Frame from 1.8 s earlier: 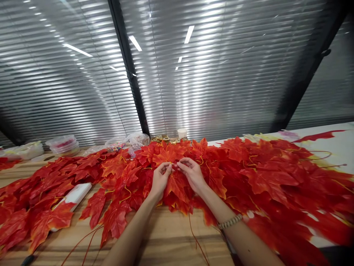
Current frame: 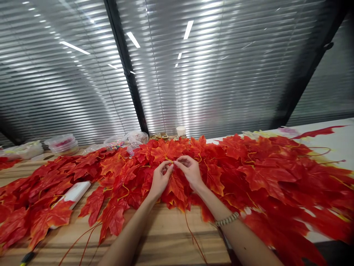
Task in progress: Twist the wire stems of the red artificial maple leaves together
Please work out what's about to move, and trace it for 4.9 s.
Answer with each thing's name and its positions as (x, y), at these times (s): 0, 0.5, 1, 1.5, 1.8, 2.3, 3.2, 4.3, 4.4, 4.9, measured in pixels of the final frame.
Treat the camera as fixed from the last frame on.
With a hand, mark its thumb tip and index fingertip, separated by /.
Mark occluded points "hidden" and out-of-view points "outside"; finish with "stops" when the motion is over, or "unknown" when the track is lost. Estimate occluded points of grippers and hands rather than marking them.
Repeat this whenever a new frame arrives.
red maple leaf sprig: (172, 171) (170, 170) (170, 170) (160, 168) (161, 170) (172, 164) (170, 164) (171, 168) stops
thin red wire: (186, 219) (186, 219) (185, 220) (180, 220) (181, 221) (192, 221) (193, 221) (195, 213) stops
left hand: (174, 166)/(174, 164) (174, 166)/(174, 169) (174, 165)/(175, 164) (162, 158)/(162, 160) (160, 157)/(161, 162) (180, 174)/(181, 187) (170, 164)/(173, 163) (174, 176)/(174, 163) (173, 176)/(173, 164) (171, 171)/(173, 166)
right hand: (176, 162)/(178, 160) (175, 163)/(177, 161) (174, 164)/(175, 162) (172, 165)/(173, 170) (164, 178)/(166, 182) (182, 156)/(182, 158) (169, 168)/(168, 170) (177, 160)/(179, 167) (178, 159)/(180, 166) (179, 158)/(180, 163)

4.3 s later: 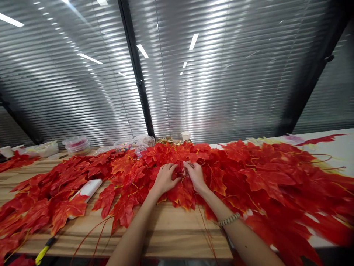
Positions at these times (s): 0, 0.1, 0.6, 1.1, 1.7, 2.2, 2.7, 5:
red maple leaf sprig: (177, 168) (177, 168) (178, 168) (179, 167) (178, 169) (171, 174) (171, 177) (163, 172)
thin red wire: (200, 211) (200, 211) (201, 212) (201, 210) (202, 210) (201, 210) (205, 219) (198, 206)
left hand: (180, 177)/(179, 165) (179, 177)/(179, 166) (177, 172)/(179, 167) (174, 172)/(177, 166) (167, 169)/(168, 166) (167, 169)/(168, 167) (170, 167)/(172, 163) (123, 152)/(125, 153)
right hand: (183, 161)/(185, 168) (184, 161)/(185, 167) (184, 159)/(186, 165) (184, 160)/(184, 165) (187, 158)/(188, 165) (182, 161)/(182, 164) (178, 170)/(180, 171) (187, 169)/(187, 172)

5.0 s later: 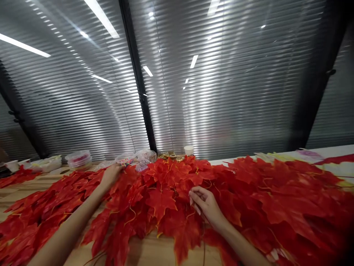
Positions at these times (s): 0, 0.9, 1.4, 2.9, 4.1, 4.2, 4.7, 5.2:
orange-red maple leaf sprig: (123, 180) (188, 220) (176, 196) (178, 218) stops
thin red wire: (204, 244) (206, 245) (204, 237) (214, 246) stops
left hand: (123, 169)/(125, 170) (177, 200)/(180, 203) (165, 197)/(167, 188) (180, 206)/(179, 197) stops
right hand: (190, 192)/(190, 196) (198, 183)/(198, 186) (198, 186)/(199, 186) (181, 198)/(181, 198) stops

